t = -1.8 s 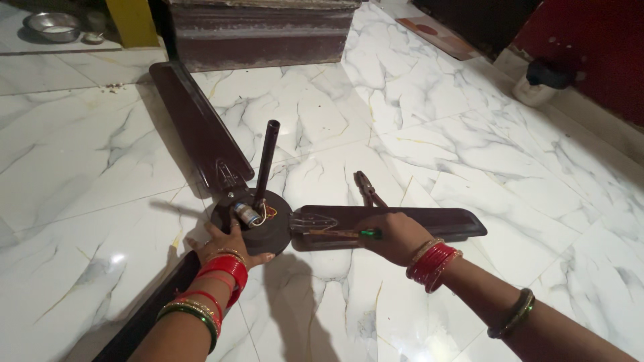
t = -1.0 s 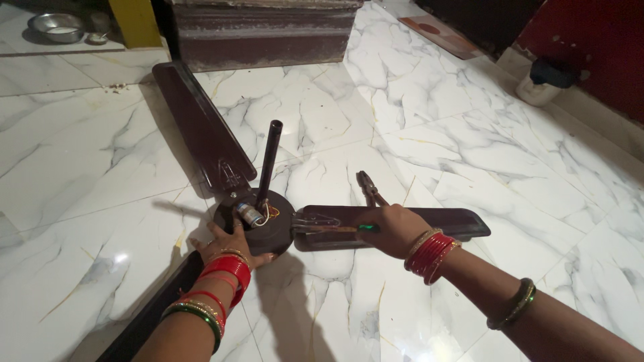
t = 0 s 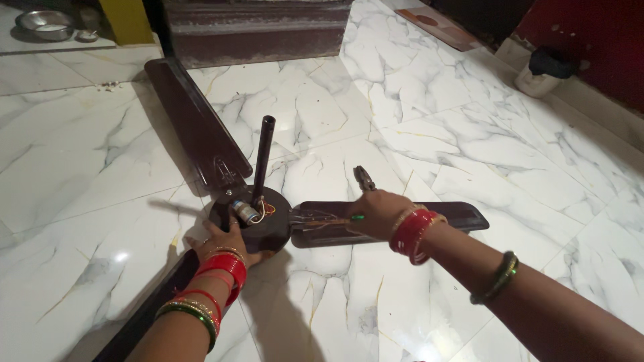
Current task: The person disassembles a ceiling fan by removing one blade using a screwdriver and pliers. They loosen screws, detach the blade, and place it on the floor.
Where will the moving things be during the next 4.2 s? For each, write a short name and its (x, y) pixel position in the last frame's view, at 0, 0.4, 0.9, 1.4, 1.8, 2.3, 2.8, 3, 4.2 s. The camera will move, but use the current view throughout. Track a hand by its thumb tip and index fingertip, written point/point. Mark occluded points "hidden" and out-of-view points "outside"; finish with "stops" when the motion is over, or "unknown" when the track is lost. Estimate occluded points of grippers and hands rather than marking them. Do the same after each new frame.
green-handled screwdriver: (330, 222) (323, 208) (326, 210) (323, 212) (322, 207) (324, 205) (325, 206) (325, 207) (320, 213)
left hand: (272, 259)/(228, 211) (273, 256)/(230, 215) (275, 257)/(228, 212) (270, 256)/(226, 213) (265, 258)/(226, 212) (270, 256)/(227, 210) (245, 260)/(227, 211) (272, 258)/(226, 213) (272, 257)/(230, 211)
right hand: (346, 226)/(348, 221) (335, 202)/(357, 195) (349, 208)/(363, 208) (347, 220)/(357, 212) (342, 206)/(342, 186) (334, 180)/(360, 191) (330, 179)/(356, 175) (334, 191)/(352, 192) (331, 212)/(344, 201)

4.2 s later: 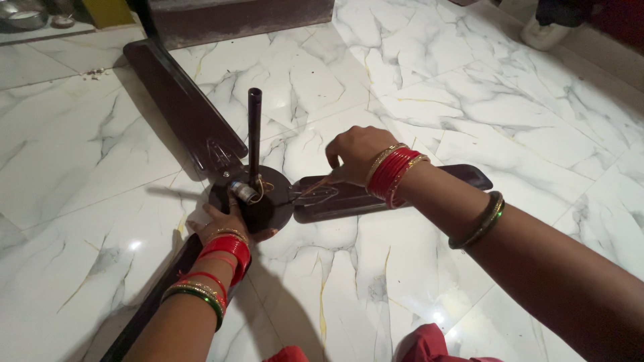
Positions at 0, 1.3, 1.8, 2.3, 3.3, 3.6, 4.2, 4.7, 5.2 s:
left hand: (274, 234)/(227, 191) (273, 233)/(226, 190) (274, 236)/(224, 190) (275, 235)/(223, 190) (275, 236)/(223, 191) (276, 236)/(224, 190) (274, 235)/(224, 191) (259, 235)/(226, 195) (266, 233)/(222, 191)
right hand: (328, 184)/(341, 171) (311, 190)/(340, 180) (318, 192)/(343, 171) (331, 172)/(335, 161) (319, 175)/(350, 173) (324, 177)/(336, 163) (328, 177)/(339, 170) (333, 174)/(337, 166) (339, 175)/(329, 161)

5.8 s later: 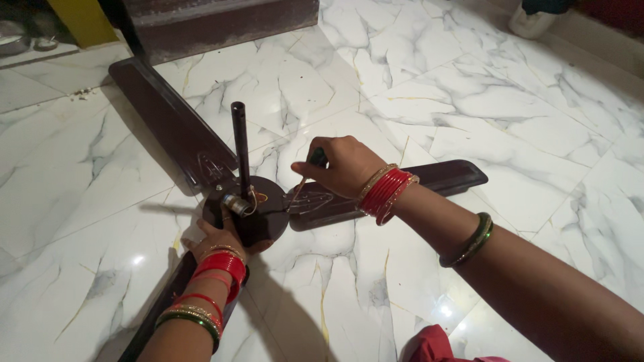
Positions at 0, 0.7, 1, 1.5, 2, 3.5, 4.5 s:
green-handled screwdriver: (303, 182) (306, 183) (306, 184) (309, 185) (313, 186) (314, 191) (309, 196)
right hand: (296, 169)/(317, 170) (310, 174)/(318, 154) (313, 177)/(320, 164) (307, 162)/(329, 152) (334, 173)/(326, 166) (321, 179)/(341, 178) (321, 188)/(329, 171)

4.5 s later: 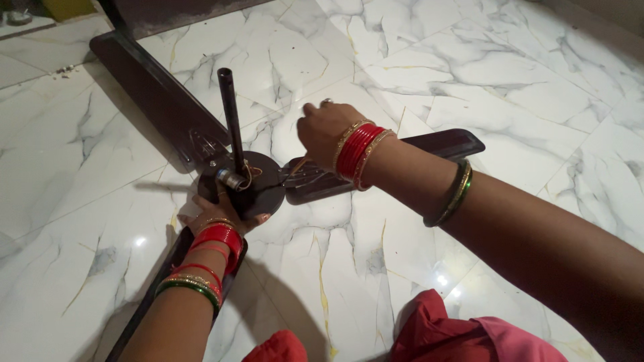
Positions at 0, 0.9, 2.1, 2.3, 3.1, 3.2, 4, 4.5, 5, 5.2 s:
green-handled screwdriver: (300, 165) (299, 172) (297, 176) (300, 174) (295, 158) (296, 158) (295, 161) (341, 182) (339, 224) (332, 228)
right hand: (312, 157)/(319, 140) (291, 163)/(323, 153) (302, 167)/(327, 162) (311, 172)/(326, 162) (289, 123)/(307, 112) (294, 120)/(319, 118) (306, 155)/(313, 147) (366, 174)/(360, 167) (377, 210)/(372, 205) (367, 215)/(365, 209)

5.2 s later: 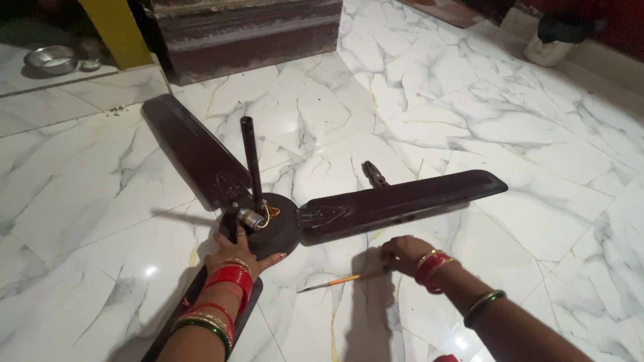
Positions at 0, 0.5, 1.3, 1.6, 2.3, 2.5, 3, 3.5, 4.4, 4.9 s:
dark brown ceiling fan: (262, 223) (249, 219) (241, 215) (244, 216) (245, 220) (248, 223) (253, 227) (252, 233) (255, 231) (246, 228)
green-handled screwdriver: (352, 278) (361, 266) stops
left hand: (282, 256)/(237, 222) (275, 245)/(223, 224) (265, 255)/(215, 217) (252, 262)/(218, 216) (249, 264)/(223, 218) (248, 269)/(224, 223) (261, 277)/(225, 227) (267, 257)/(225, 225) (259, 260)/(222, 226) (259, 259)/(230, 231)
right hand: (388, 265)/(387, 259) (378, 265)/(365, 235) (345, 235)/(336, 210) (334, 222)/(320, 188) (344, 230)/(332, 193) (350, 231)/(337, 200) (334, 239)/(331, 209) (296, 212)/(274, 194) (310, 198)/(305, 198) (381, 207)/(375, 207)

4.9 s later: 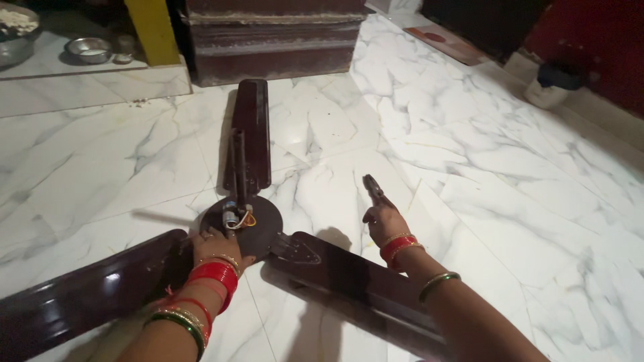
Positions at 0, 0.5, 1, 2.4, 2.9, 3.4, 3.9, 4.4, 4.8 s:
green-handled screwdriver: (344, 264) (344, 264) (344, 264) (344, 264) (344, 264) (344, 264) (344, 264) (350, 263) (318, 265)
left hand: (250, 258)/(224, 228) (268, 232)/(266, 228) (251, 217)/(246, 215) (255, 236)/(254, 231) (240, 254)/(208, 222) (243, 276)/(222, 220) (223, 263)/(219, 224) (223, 264)/(225, 226) (222, 268)/(227, 230)
right hand: (370, 218)/(365, 217) (387, 228)/(378, 227) (397, 207)/(389, 206) (325, 283)/(315, 243) (342, 264)/(324, 236) (348, 261)/(329, 245) (345, 285)/(321, 267) (333, 264)/(325, 261) (333, 271)/(319, 260)

